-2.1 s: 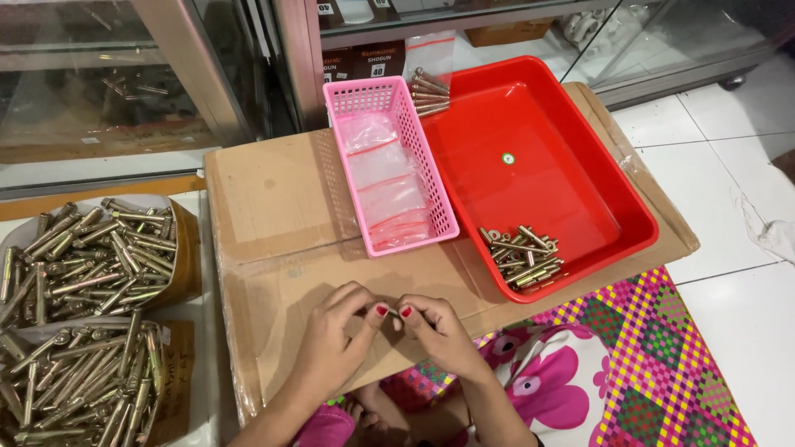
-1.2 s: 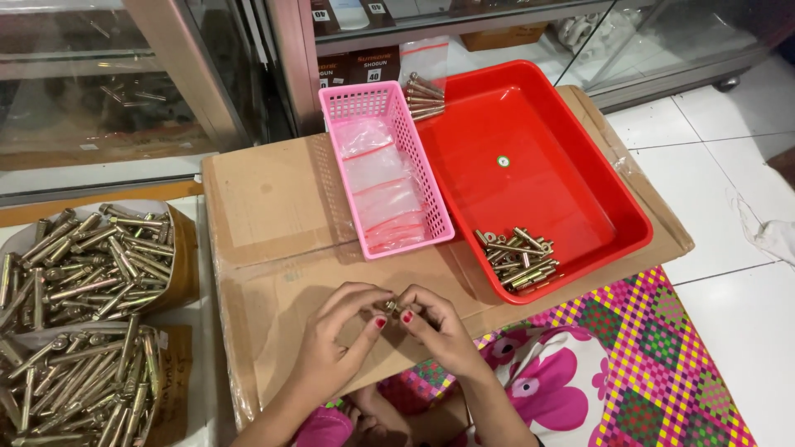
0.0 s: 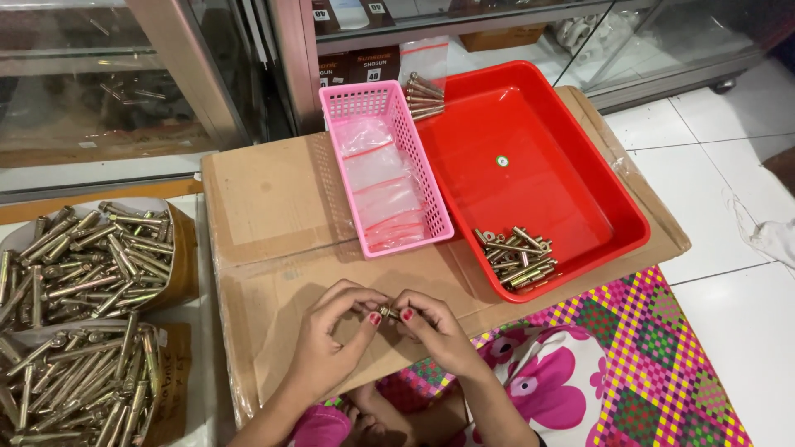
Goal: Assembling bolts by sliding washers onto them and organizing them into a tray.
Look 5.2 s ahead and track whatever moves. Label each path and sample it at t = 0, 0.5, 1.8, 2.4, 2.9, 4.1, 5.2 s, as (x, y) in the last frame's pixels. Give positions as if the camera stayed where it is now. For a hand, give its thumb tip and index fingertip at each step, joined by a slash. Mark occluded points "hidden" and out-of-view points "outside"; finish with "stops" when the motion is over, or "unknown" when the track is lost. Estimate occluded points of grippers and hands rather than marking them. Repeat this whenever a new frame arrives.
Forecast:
left hand: (374, 321)/(386, 303) (367, 322)/(383, 308) (373, 329)/(386, 307) (371, 328)/(384, 304) (372, 330)/(386, 306) (376, 323)/(368, 324) (376, 323)/(380, 300)

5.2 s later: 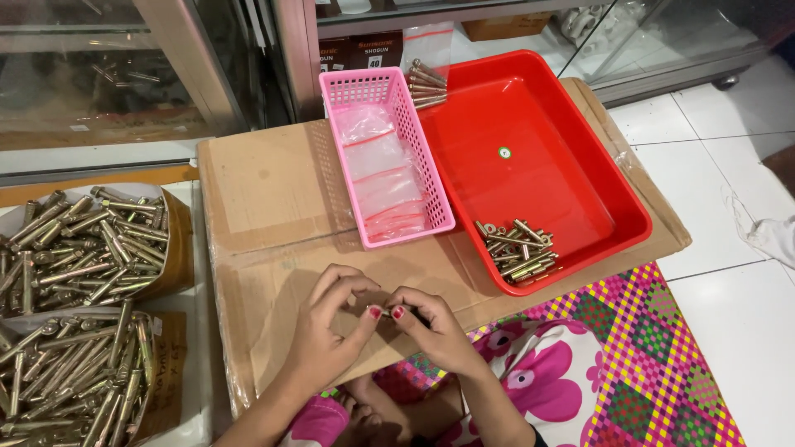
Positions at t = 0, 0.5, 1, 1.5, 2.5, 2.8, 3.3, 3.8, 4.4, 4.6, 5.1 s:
short brass-coloured bolt with washer: hidden hidden hidden hidden hidden hidden hidden hidden (351, 297) (351, 295) (368, 305)
left hand: (374, 315)/(379, 292) (376, 310)/(382, 298) (382, 314)/(367, 312) (379, 309)/(371, 316) (377, 312)/(389, 296) (376, 313)/(378, 303) (372, 320)/(386, 294) (377, 316)/(385, 302) (344, 285)/(360, 298) (349, 288)/(364, 295) (366, 299)/(380, 295)
right hand: (395, 312)/(391, 319) (395, 309)/(387, 316) (392, 312)/(391, 324) (387, 334)/(382, 324) (396, 312)/(388, 292) (391, 316)/(383, 301) (392, 317)/(382, 305) (392, 319)/(385, 301) (390, 318)/(382, 303) (389, 319)/(380, 303) (385, 319)/(374, 301)

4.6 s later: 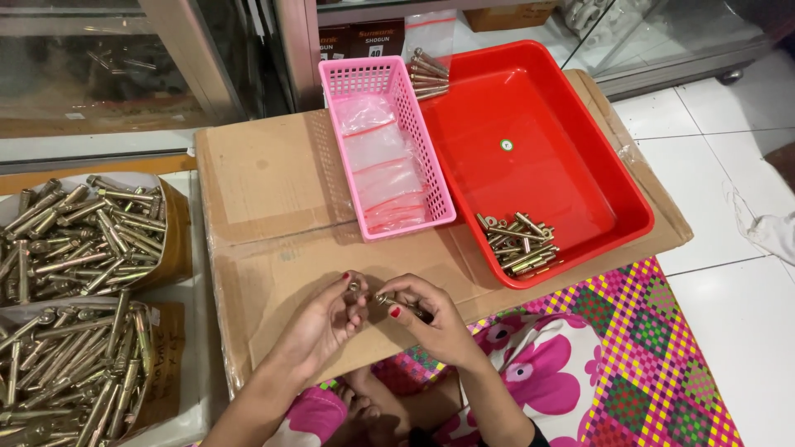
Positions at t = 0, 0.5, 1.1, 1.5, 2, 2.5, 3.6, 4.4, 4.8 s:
long brass-coloured bolt: (400, 305) (397, 307) (395, 304) (391, 298) (402, 298) (413, 297) hidden (418, 301) (415, 301)
short brass-coloured bolt with washer: (352, 288) (368, 298) (345, 299) (312, 282) (434, 261) (509, 236) hidden hidden hidden
left hand: (349, 280)/(365, 288) (366, 292)/(381, 288) (371, 301)/(382, 296) (337, 275)/(346, 271) (435, 248)/(460, 242) (499, 233)/(514, 240) (514, 250)/(536, 226) (403, 317)/(414, 290) (401, 320)/(412, 308)
right hand: (390, 312)/(381, 296) (386, 312)/(375, 294) (381, 309)/(366, 283) (385, 304)/(381, 289) (398, 300)/(409, 252) (400, 297)/(392, 286) (403, 298)/(402, 275) (427, 291)/(424, 267) (427, 296)/(424, 281)

